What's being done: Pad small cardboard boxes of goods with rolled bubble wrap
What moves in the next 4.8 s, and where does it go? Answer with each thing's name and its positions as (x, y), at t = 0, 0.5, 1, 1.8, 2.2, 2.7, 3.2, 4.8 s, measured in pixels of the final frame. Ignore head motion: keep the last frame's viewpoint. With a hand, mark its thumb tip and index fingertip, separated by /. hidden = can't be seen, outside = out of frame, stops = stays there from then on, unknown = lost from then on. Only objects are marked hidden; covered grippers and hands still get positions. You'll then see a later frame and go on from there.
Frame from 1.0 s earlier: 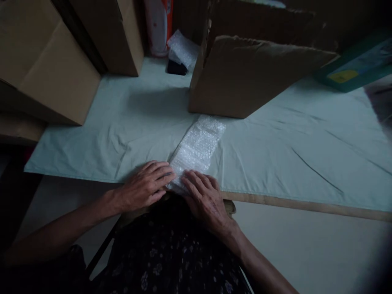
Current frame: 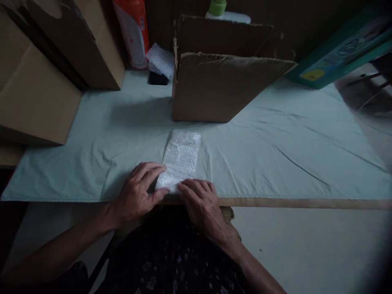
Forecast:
bubble wrap strip: (180, 162) (180, 155) (176, 179) (189, 193) (196, 191) (243, 171) (343, 27) hidden
open cardboard box with red packet: (219, 76) (219, 76) (219, 76) (219, 76) (219, 76) (219, 76) (223, 84) (212, 87)
left hand: (167, 186)/(169, 172) (168, 171)/(169, 160) (178, 188)/(183, 171) (192, 196)/(191, 185) (196, 198)/(196, 192) (205, 104)/(202, 58) (191, 101)/(200, 93) (189, 104)/(179, 80)
right hand: (184, 193)/(176, 187) (183, 182)/(179, 173) (185, 184)/(180, 180) (196, 193)/(193, 175) (202, 183)/(201, 178) (251, 170)/(247, 165) (327, 14)/outside (238, 93)/(240, 90)

